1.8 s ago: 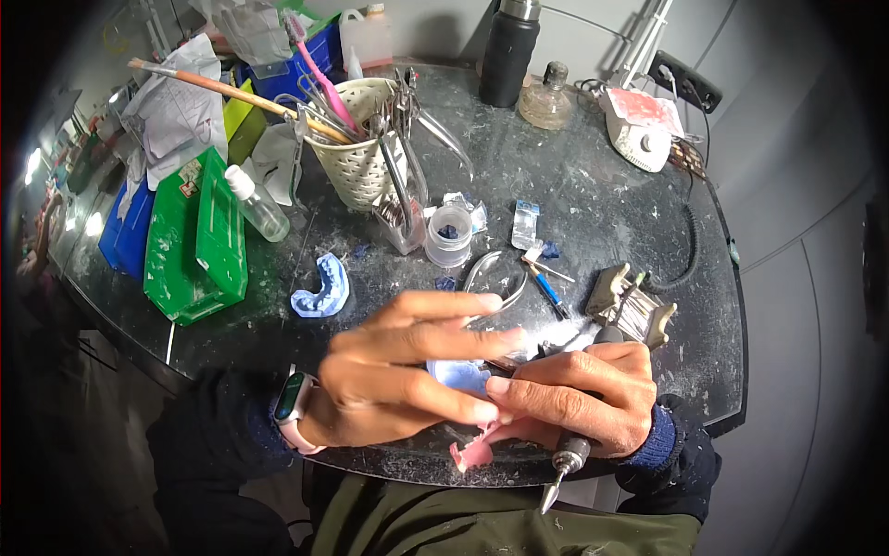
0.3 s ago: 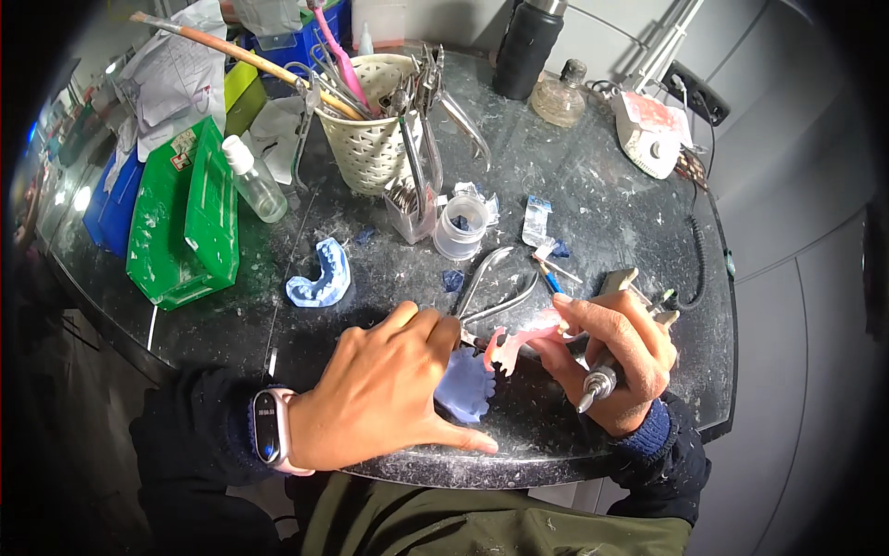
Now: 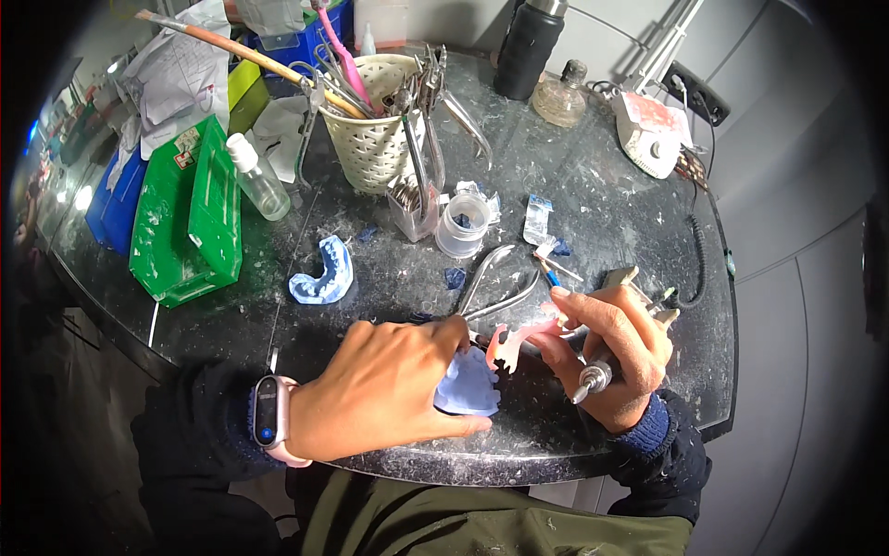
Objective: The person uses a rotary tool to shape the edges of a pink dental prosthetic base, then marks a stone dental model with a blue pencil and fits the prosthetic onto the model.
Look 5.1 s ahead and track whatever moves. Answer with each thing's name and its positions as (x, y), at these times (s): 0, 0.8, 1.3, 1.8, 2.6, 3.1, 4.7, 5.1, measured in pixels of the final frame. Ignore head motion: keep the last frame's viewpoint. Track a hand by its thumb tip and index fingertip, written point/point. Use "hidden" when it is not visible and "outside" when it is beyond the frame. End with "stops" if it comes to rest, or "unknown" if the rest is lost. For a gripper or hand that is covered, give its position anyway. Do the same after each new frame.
pink dental prosthetic base: (522, 335) (528, 373) (502, 367) (503, 374) (509, 391) (490, 421) (529, 375) (494, 364)
blue stone dental model with full base: (465, 385) (486, 364) (493, 349) (498, 351) (502, 362) (504, 382) (496, 381) (492, 370)
rotary tool handpiece: (599, 373) (592, 403) (567, 404) (573, 404) (609, 378) (606, 355) (595, 358) (582, 362)
left hand: (477, 425)/(435, 345) (506, 384)/(505, 333) (476, 408)/(509, 305) (484, 409)/(501, 311) (491, 422)/(498, 316) (496, 446)/(489, 344) (503, 427)/(478, 337) (469, 349)/(483, 347)
right hand: (539, 337)/(563, 287) (532, 362)/(554, 315) (516, 365)/(537, 330) (520, 378)/(542, 330) (534, 400)/(527, 318) (532, 394)/(520, 334) (549, 367)/(512, 331) (514, 392)/(513, 316)

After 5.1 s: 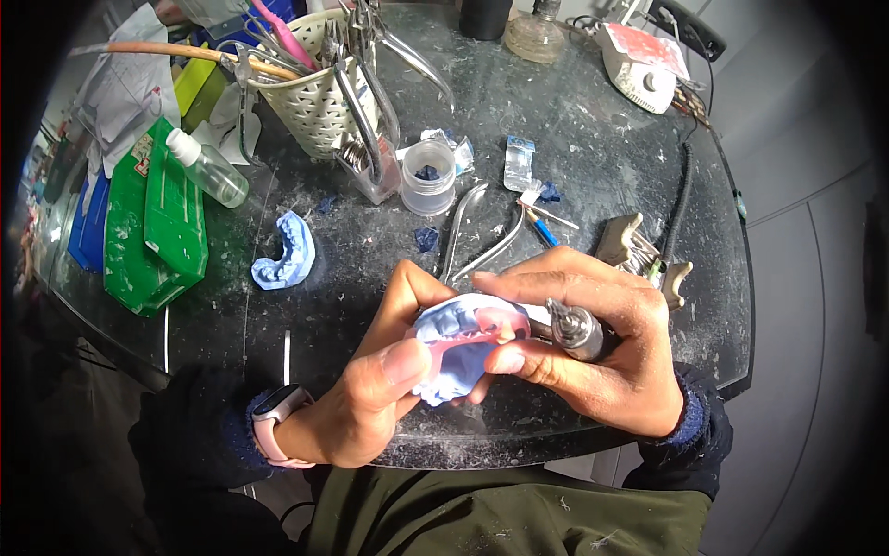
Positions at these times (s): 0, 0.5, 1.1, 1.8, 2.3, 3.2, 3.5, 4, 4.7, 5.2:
pink dental prosthetic base: (465, 339) (427, 364) (433, 369) (406, 415) (412, 431) (432, 376) (438, 383) (451, 340) (434, 351) (457, 339)
blue stone dental model with full base: (463, 347) (435, 351) (435, 356) (448, 379) (447, 398) (432, 363) (432, 367) (447, 347) (457, 336) (444, 354)
rotary tool handpiece: (576, 331) (560, 375) (561, 385) (586, 372) (567, 358) (562, 356) (567, 365) (566, 339) (575, 337) (574, 348)
left hand: (418, 328)/(457, 317) (471, 376)/(428, 308) (476, 384)/(422, 313) (476, 415)/(426, 328) (471, 421)/(451, 337) (459, 394)/(431, 316) (459, 401)/(430, 328) (399, 331)/(465, 283) (438, 372)/(478, 283) (407, 316)/(476, 309)
right hand: (494, 371)/(487, 277) (486, 408)/(473, 300) (479, 396)/(472, 308) (493, 408)/(479, 316) (479, 421)/(477, 339) (487, 399)/(478, 319) (498, 397)/(478, 322) (504, 363)/(501, 307) (503, 358)/(503, 295) (502, 376)/(500, 309)

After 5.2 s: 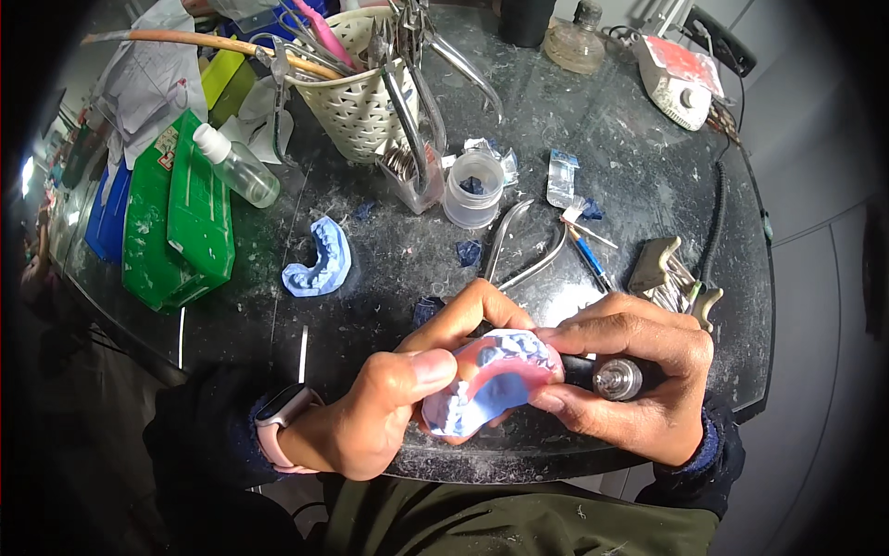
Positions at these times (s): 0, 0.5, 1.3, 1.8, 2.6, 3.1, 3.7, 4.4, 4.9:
pink dental prosthetic base: (503, 367) (498, 360) (510, 387) (505, 381) (494, 395) (514, 388) (501, 395) (519, 403) hidden
blue stone dental model with full base: (489, 381) (490, 381) (509, 367) (510, 363) (508, 385) (507, 382) (506, 383) (491, 387) (492, 407)
rotary tool handpiece: (617, 378) (616, 382) (624, 373) (621, 374) (628, 390) (629, 394) (611, 388) (605, 429) (583, 424)
left hand: (466, 353)/(518, 332) (448, 338)/(521, 332) (482, 396)/(522, 315) (480, 396)/(519, 314) (523, 451)/(543, 296) (511, 427)/(548, 286) (511, 431)/(532, 306) (515, 415)/(540, 328) (503, 438)/(526, 339)
right hand: (544, 403)/(548, 337) (538, 407)/(549, 340) (562, 375)/(558, 321) (556, 396)/(560, 319) (566, 386)/(566, 316) (548, 382)/(560, 320) (576, 377)/(562, 316) (558, 395)/(547, 373) (535, 422)/(529, 403)

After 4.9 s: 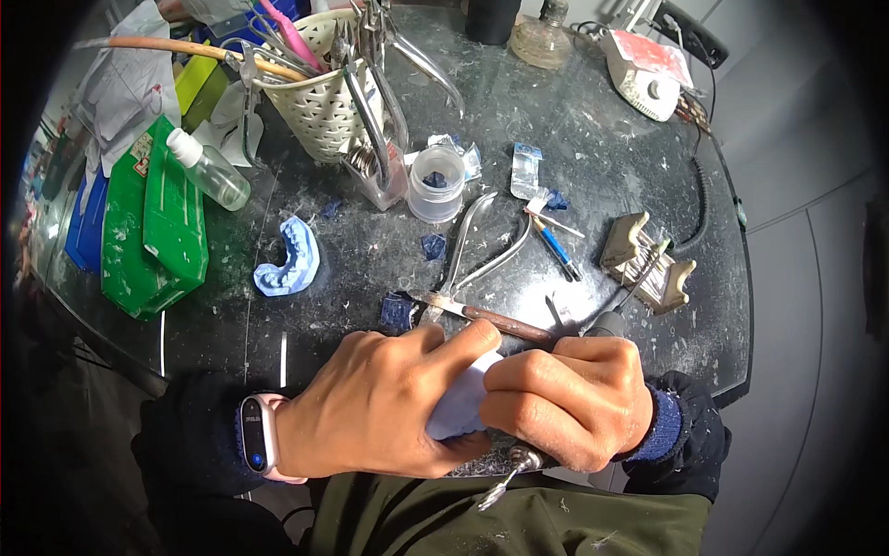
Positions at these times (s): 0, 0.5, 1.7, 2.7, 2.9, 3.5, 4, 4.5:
pink dental prosthetic base: hidden hidden (516, 388) (552, 427) (549, 416) (541, 443) (554, 451) (557, 450)
blue stone dental model with full base: (463, 398) (464, 395) (372, 275) stops
rotary tool handpiece: (556, 410) (558, 396) (624, 364) (624, 358) (621, 359) (602, 369) stops
left hand: (478, 429)/(493, 328) (469, 427)/(476, 361) (470, 328)/(495, 328) (487, 449)/(509, 405) (481, 453)/(496, 415) (465, 457)/(479, 448) (480, 459)/(489, 436) (485, 448)/(492, 439)
right hand: (507, 411)/(498, 391) (508, 418)/(507, 403) (548, 404)/(531, 423) (496, 457)/(580, 379) (488, 464)/(575, 385) (474, 463)/(569, 398) (496, 427)/(579, 399) (501, 421)/(577, 398)

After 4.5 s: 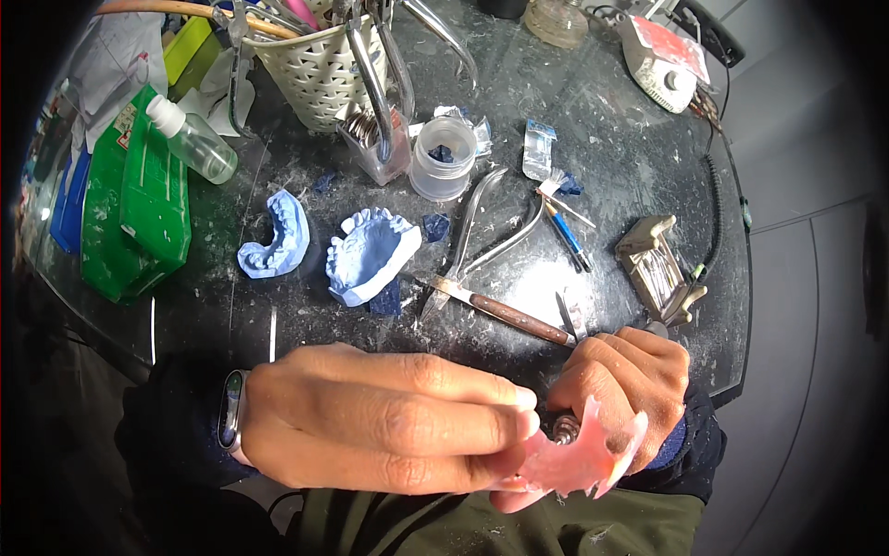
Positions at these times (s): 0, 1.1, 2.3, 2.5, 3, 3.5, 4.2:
pink dental prosthetic base: (572, 461) (523, 507) (539, 482) (549, 475) (576, 457) (563, 490) (488, 528)
rotary tool handpiece: (614, 375) (603, 392) (598, 383) (612, 365) (608, 374) (613, 386) (612, 397)
left hand: (493, 456)/(504, 451) (496, 459)/(465, 472) (495, 459)/(479, 484) (496, 449)/(488, 474) (517, 449)/(493, 474) (523, 478)/(491, 477) (493, 478)/(478, 469)
right hand: (508, 425)/(589, 401) (518, 444)/(589, 415) (563, 438)/(579, 410) (491, 447)/(577, 409) (506, 438)/(578, 406) (499, 442)/(587, 412) (477, 473)/(599, 430)

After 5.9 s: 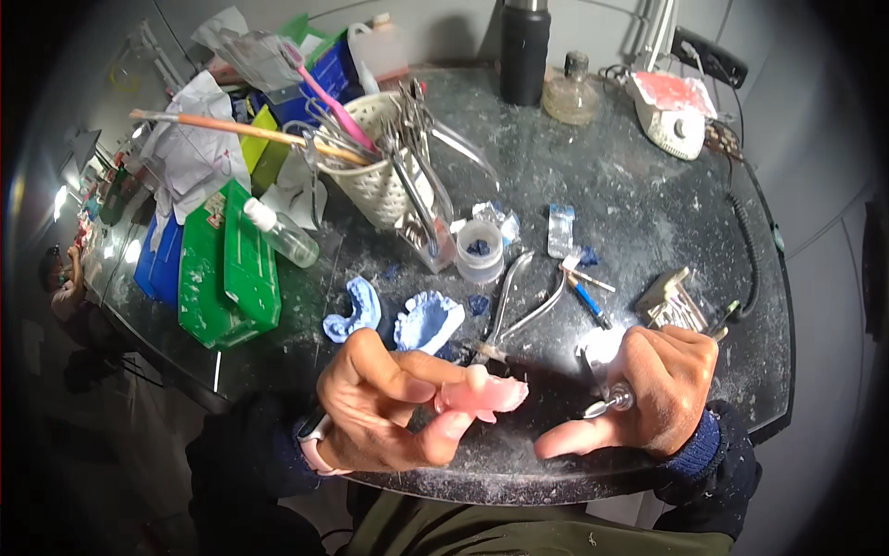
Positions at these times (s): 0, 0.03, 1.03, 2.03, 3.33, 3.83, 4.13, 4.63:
pink dental prosthetic base: (482, 395) (482, 384) (443, 347) (560, 344) (546, 359) (518, 403) (503, 413) (491, 421)
blue stone dental model with full base: (428, 322) (428, 322) (428, 322) (428, 322) (524, 385) (500, 392) (490, 401) (484, 407)
rotary tool handpiece: (625, 395) (628, 387) (710, 275) stops
left hand: (471, 419)/(405, 367) (470, 409)/(406, 359) (451, 362)/(455, 303) (427, 333)/(422, 242) (535, 436)/(525, 341) (492, 459)/(528, 337) (483, 466)/(512, 333) (473, 463)/(479, 323)
right hand: (532, 443)/(644, 393) (536, 441)/(645, 387) (616, 283)/(694, 198) (569, 325)/(570, 297) (547, 360)/(550, 319) (521, 390)/(524, 353) (516, 405)/(521, 366) (510, 418)/(518, 377)

